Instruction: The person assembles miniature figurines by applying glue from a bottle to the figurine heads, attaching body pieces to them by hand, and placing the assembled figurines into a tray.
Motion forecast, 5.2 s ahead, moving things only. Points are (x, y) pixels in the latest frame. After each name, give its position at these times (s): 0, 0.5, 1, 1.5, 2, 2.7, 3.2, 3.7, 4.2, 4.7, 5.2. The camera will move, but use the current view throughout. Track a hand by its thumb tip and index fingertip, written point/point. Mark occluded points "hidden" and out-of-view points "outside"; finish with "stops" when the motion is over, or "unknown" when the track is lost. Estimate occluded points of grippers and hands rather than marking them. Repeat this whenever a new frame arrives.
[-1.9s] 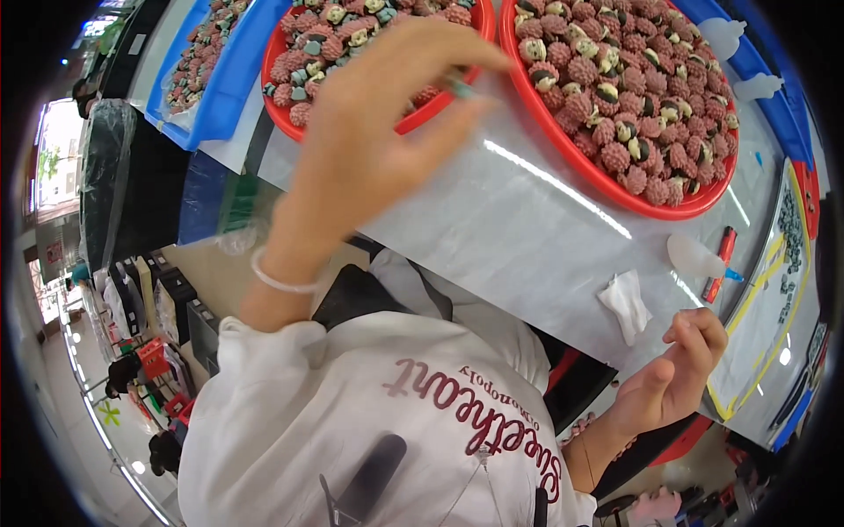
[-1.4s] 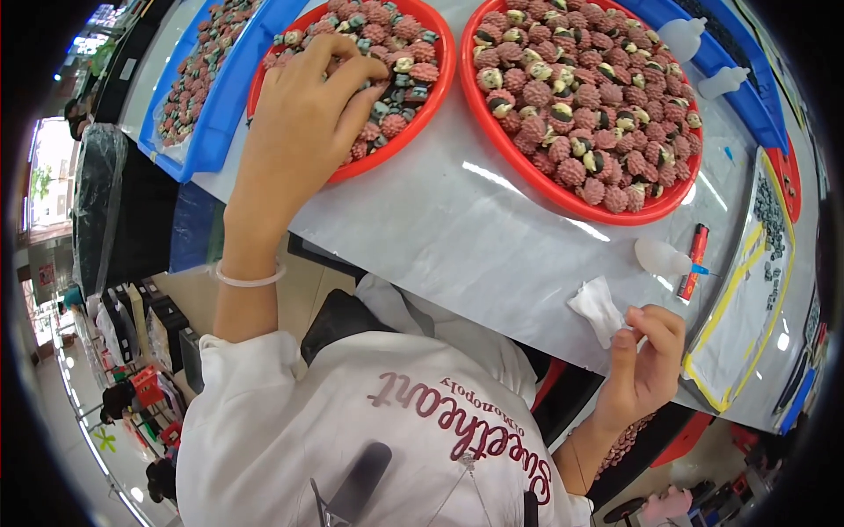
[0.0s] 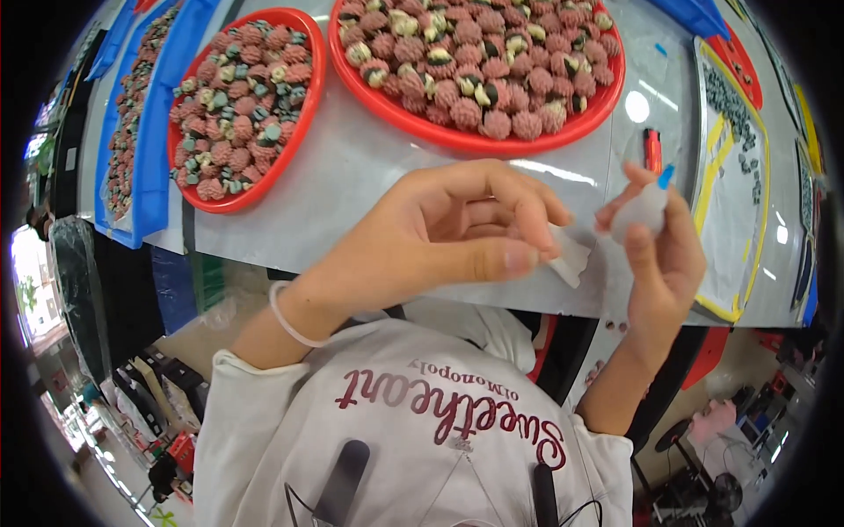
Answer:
translucent glue bottle with blue needle tip: (641, 213) (668, 267) (655, 298) (667, 295) (625, 166) (616, 167) stops
figurine head with pink hat: hidden (539, 239) (543, 245) (536, 240) (536, 250) (543, 261) (544, 255) (544, 254) (545, 261) (541, 261) (276, 114)
small teal figurine body: hidden hidden hidden hidden hidden hidden (674, 256) (608, 267) (570, 270) (558, 269) (294, 118)
left hand: (535, 250)/(538, 235) (543, 252)/(548, 221) (547, 255)/(552, 218) (538, 249)/(547, 217) (529, 257)/(535, 232) (552, 266)/(541, 243) (537, 262)/(551, 234) (544, 256)/(541, 222) (547, 267)/(540, 230) (546, 278)/(542, 241) (310, 128)/(301, 89)
right hand: (629, 226)/(636, 178) (691, 297)/(690, 239) (680, 324)/(696, 260) (666, 343)/(700, 270) (611, 186)/(644, 155) (749, 182)/(751, 173) (685, 263)/(682, 229) (621, 280)/(612, 246) (558, 290)/(594, 262) (548, 282)/(576, 274) (584, 305)/(603, 248)

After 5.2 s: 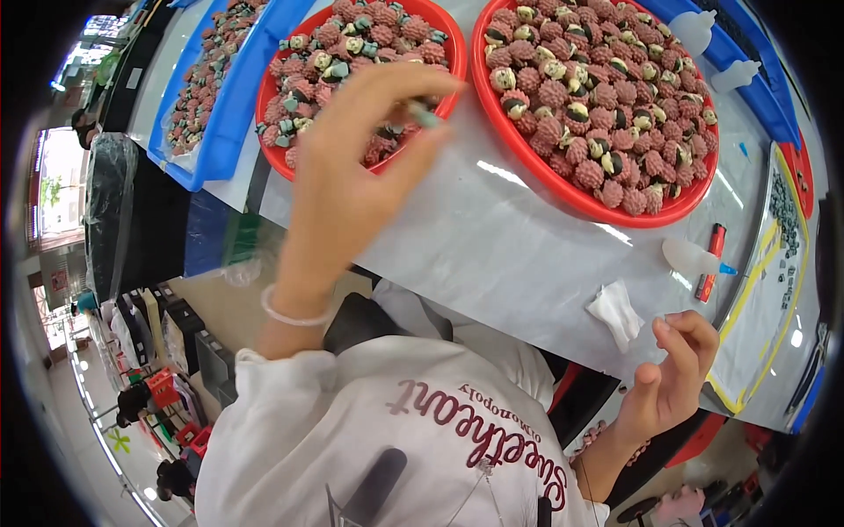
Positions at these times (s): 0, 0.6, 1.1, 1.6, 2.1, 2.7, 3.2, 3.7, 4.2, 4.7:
translucent glue bottle with blue needle tip: (690, 258) (690, 258) (690, 258) (698, 260) (724, 358) (702, 376) (733, 339) (686, 268) stops
figurine head with pink hat: hidden hidden hidden (632, 300) (622, 310) (623, 314) (629, 322) (617, 320) (616, 320) (627, 323)
left hand: (442, 134)/(443, 92) (403, 51)/(406, 19) (688, 82)/(686, 64) (639, 315)/(637, 284) (627, 323)/(628, 285) (628, 328)/(630, 291) (637, 331)/(632, 300) (616, 327)/(624, 301) (617, 328)/(623, 306) (637, 327)/(628, 294)
right hand: (639, 371)/(661, 324) (672, 345)/(678, 327) (697, 370)/(699, 361) (679, 272)/(698, 242) (723, 386)/(741, 335) (696, 430)/(728, 362) (724, 363)/(743, 329) (785, 288)/(793, 275) (788, 287)/(789, 278) (673, 357)/(681, 328)

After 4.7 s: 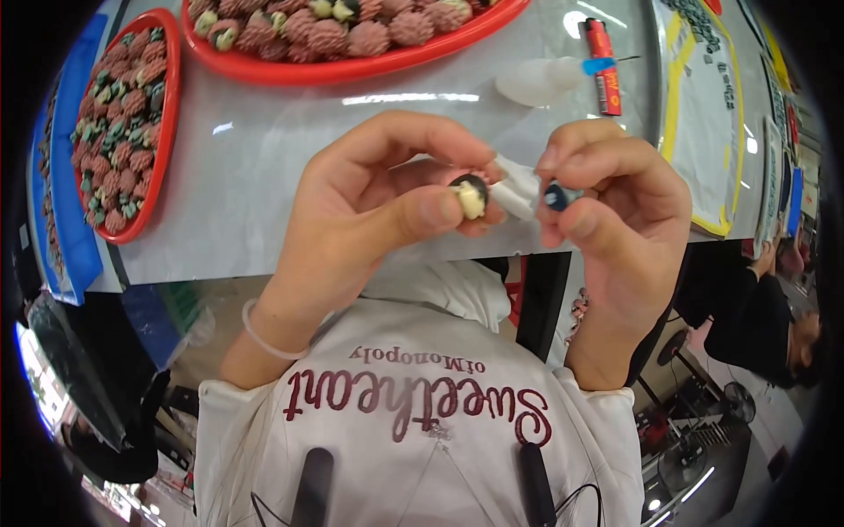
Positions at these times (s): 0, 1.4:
small teal figurine body: (559, 198) (482, 199)
left hand: (467, 198)/(462, 154) (466, 217)/(473, 161)
right hand: (579, 214)/(577, 164) (488, 219)/(489, 197)

